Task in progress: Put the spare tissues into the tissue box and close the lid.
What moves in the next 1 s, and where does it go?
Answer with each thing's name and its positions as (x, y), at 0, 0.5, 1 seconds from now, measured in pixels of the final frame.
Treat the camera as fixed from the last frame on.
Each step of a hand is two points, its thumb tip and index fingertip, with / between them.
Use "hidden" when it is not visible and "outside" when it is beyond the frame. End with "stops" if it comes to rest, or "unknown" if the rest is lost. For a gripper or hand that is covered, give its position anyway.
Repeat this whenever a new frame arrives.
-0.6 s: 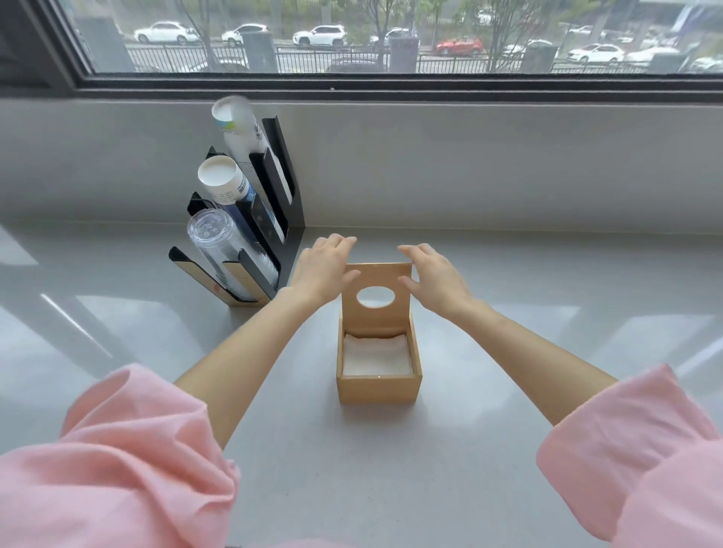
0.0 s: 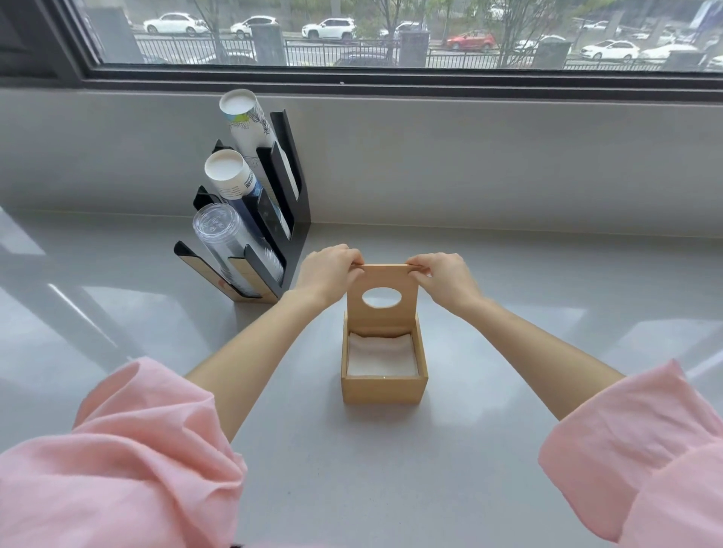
wooden tissue box lid with oval hole: (382, 297) (385, 319) (383, 342)
left hand: (360, 261)/(360, 259) (358, 316)/(362, 316) (359, 365)/(364, 363)
right hand: (418, 268)/(405, 264) (419, 321)/(409, 313) (419, 376)/(407, 365)

